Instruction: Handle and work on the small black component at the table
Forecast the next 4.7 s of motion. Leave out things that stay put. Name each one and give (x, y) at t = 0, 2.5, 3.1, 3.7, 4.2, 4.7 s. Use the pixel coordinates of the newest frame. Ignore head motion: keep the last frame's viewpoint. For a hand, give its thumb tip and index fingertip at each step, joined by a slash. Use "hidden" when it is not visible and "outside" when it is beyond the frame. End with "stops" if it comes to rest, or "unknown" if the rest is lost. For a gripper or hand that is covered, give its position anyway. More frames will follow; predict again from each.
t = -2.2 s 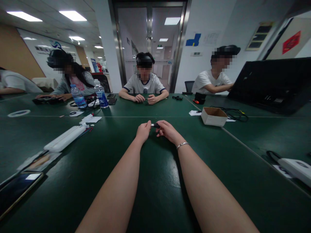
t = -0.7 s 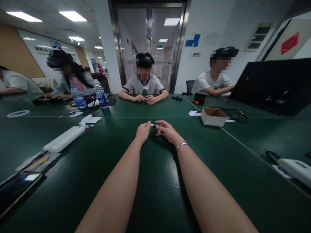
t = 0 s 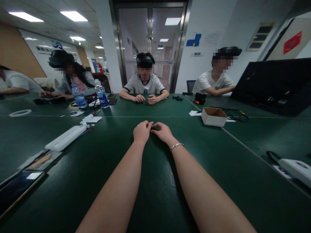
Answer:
small black component with silver end: (156, 128) (162, 128) (160, 127) (157, 128) stops
right hand: (151, 131)/(153, 129) (157, 132)/(158, 130) (156, 130)/(157, 130) (155, 132)/(153, 127) (159, 129)/(158, 123) (159, 127)/(158, 123)

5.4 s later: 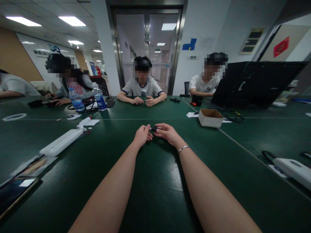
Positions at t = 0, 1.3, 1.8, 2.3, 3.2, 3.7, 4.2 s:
left hand: (150, 124)/(150, 130) (150, 124)/(151, 126) (153, 129)/(149, 124) (151, 127)/(146, 123) (150, 126)/(150, 127) (150, 125)/(151, 129) (148, 124)/(148, 135)
right hand: (155, 131)/(156, 125) (156, 126)/(157, 127) (156, 126)/(157, 127) (156, 127)/(155, 121) (155, 133)/(152, 126) (155, 134)/(153, 126) (153, 136)/(150, 129)

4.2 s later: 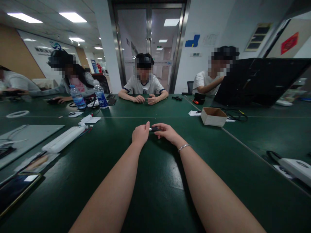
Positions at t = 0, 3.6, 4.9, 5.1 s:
small black component with silver end: (155, 129) (155, 128) (152, 122) (152, 122)
left hand: (150, 122)/(149, 133) (152, 124)/(153, 127) (149, 123)/(147, 121) (150, 123)/(148, 122)
right hand: (154, 134)/(152, 127) (202, 148)/(201, 139) (155, 121)/(157, 120) (154, 122)/(156, 119)

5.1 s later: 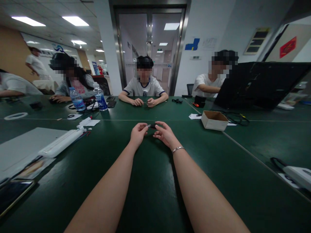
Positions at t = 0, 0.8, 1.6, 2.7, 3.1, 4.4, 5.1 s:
left hand: (150, 127)/(147, 125) (147, 126)/(147, 126) (147, 124)/(146, 131) (145, 124)/(145, 133) (145, 124)/(145, 133) (147, 127)/(147, 124) (146, 127)/(148, 124)

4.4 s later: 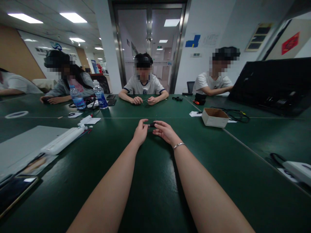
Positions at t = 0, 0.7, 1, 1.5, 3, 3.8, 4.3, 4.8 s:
left hand: (148, 124)/(148, 121) (147, 124)/(148, 122) (147, 125)/(148, 122) (148, 126)/(149, 121) (149, 125)/(147, 122) (149, 123)/(148, 123) (149, 122)/(149, 126) (148, 122)/(148, 128)

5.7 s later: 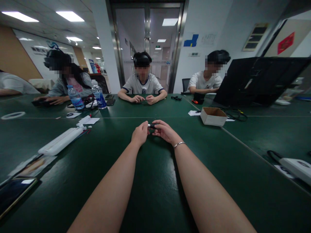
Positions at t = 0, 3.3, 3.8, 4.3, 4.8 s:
small black component with silver end: (152, 126) hidden (246, 179) (157, 129) (156, 128)

